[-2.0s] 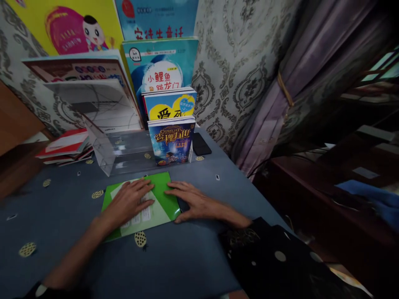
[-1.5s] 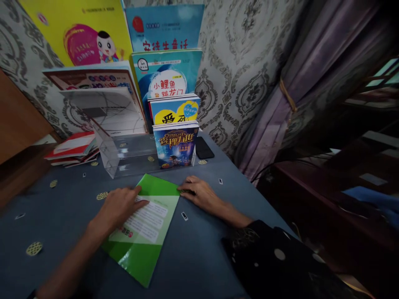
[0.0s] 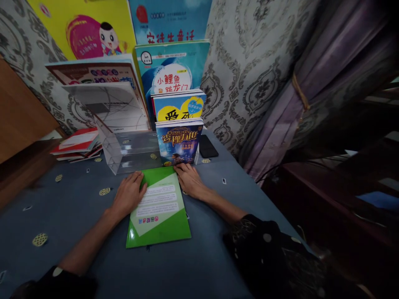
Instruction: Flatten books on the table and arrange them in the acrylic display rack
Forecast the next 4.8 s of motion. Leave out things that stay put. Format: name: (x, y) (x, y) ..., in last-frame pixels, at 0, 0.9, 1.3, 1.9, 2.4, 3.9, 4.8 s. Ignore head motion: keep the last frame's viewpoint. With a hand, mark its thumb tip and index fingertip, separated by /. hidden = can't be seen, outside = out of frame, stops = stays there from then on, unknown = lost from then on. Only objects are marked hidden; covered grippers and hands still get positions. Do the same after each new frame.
green picture book: (157, 204) (157, 204) (157, 204) (157, 204) (157, 204) (165, 200) (165, 199)
left hand: (145, 183)/(144, 175) (171, 176)/(177, 169) (171, 176)/(179, 171) (179, 211)/(186, 205) (184, 240)/(188, 219) (181, 234)/(189, 221) (180, 232)/(190, 224)
right hand: (178, 175)/(172, 169) (182, 173)/(173, 166) (181, 174)/(172, 163) (179, 174)/(170, 166) (183, 194)/(172, 188) (190, 236)/(188, 235) (191, 233)/(185, 232)

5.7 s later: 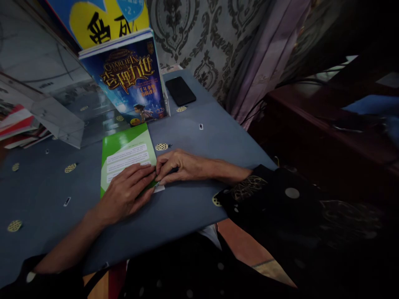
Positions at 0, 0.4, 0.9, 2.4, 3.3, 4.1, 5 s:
green picture book: (129, 159) (129, 159) (129, 159) (116, 168) (123, 167) (130, 165) (127, 168)
left hand: (152, 187)/(160, 176) (150, 186)/(159, 176) (154, 190)/(159, 175) (136, 224)/(120, 188) (128, 158)/(122, 140) (116, 154)/(122, 142) (118, 153)/(120, 141)
right hand: (157, 186)/(156, 187) (156, 184)/(158, 187) (157, 184)/(161, 187) (164, 196)/(153, 189) (165, 194)/(153, 191) (124, 166)/(126, 145) (134, 177)/(141, 153)

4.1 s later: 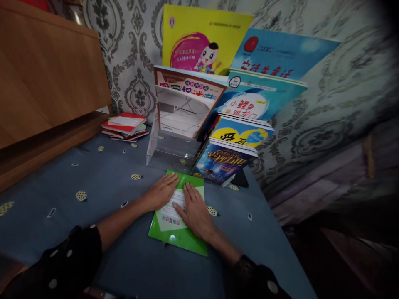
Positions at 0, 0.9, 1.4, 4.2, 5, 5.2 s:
green picture book: (181, 208) (179, 209) (179, 209) (200, 204) (188, 224) (184, 224)
left hand: (173, 189)/(179, 181) (173, 188)/(176, 178) (173, 188)/(175, 177) (164, 204)/(163, 185) (162, 207)/(161, 189) (162, 211)/(163, 195)
right hand: (174, 203)/(181, 186) (181, 221)/(192, 203) (181, 222)/(193, 202) (224, 215)/(204, 203) (198, 214)/(196, 204) (199, 217)/(199, 201)

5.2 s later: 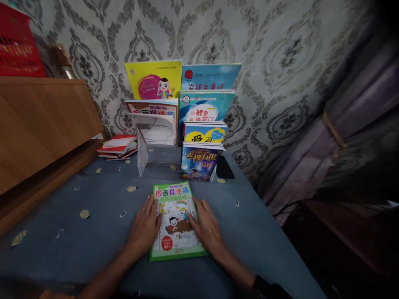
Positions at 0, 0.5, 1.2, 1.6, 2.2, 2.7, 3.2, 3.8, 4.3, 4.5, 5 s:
left hand: (158, 214)/(158, 200) (165, 208)/(159, 194) (163, 201)/(162, 190) (165, 201)/(162, 189) (167, 201)/(162, 187) (187, 219)/(189, 200) (195, 273)/(209, 251) (188, 206)/(194, 201) (184, 193)/(193, 192) stops
right hand: (191, 213)/(190, 199) (189, 215)/(186, 203) (167, 206)/(163, 195) (174, 197)/(175, 185) (186, 188)/(182, 182) (185, 189)/(182, 182) (185, 189)/(182, 182) (186, 188)/(182, 181) (177, 205)/(185, 189) (165, 219)/(170, 201) (147, 266)/(139, 247)

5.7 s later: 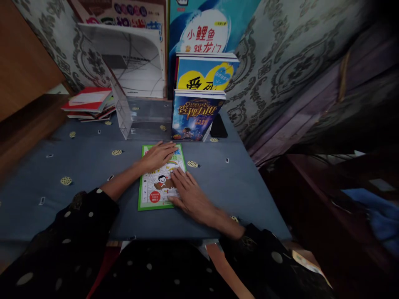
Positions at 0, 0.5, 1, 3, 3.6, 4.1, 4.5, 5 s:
green picture book: (163, 174) (163, 174) (164, 173) (107, 12) (114, 29) (128, 48) (129, 53) (132, 58)
left hand: (173, 154)/(179, 149) (155, 158)/(157, 151) (148, 149)/(146, 146) (75, 13)/outside (83, 28)/(80, 15) (99, 48)/(99, 38) (101, 53)/(104, 52) (106, 49)/(104, 37)
right hand: (167, 198)/(168, 174) (176, 166)/(176, 153) (176, 166)/(177, 154) (154, 16)/(151, 26) (151, 28)/(148, 34) (158, 39)/(150, 3) (157, 57)/outside (159, 60)/(162, 22)

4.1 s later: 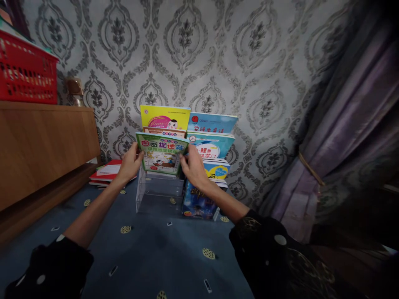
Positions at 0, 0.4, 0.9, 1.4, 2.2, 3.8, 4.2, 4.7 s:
left hand: (144, 152)/(145, 148) (143, 153)/(144, 152) (148, 153)/(147, 146) (145, 151)/(147, 145) (146, 152)/(146, 145) (144, 158)/(146, 149) (119, 180)/(120, 174) (114, 183)/(119, 173)
right hand: (182, 155)/(179, 142) (180, 163)/(182, 142) (180, 162)/(183, 146) (177, 162)/(174, 154) (171, 167)/(174, 161) (150, 240)/(150, 223) (151, 242)/(149, 232) (154, 243)/(149, 238)

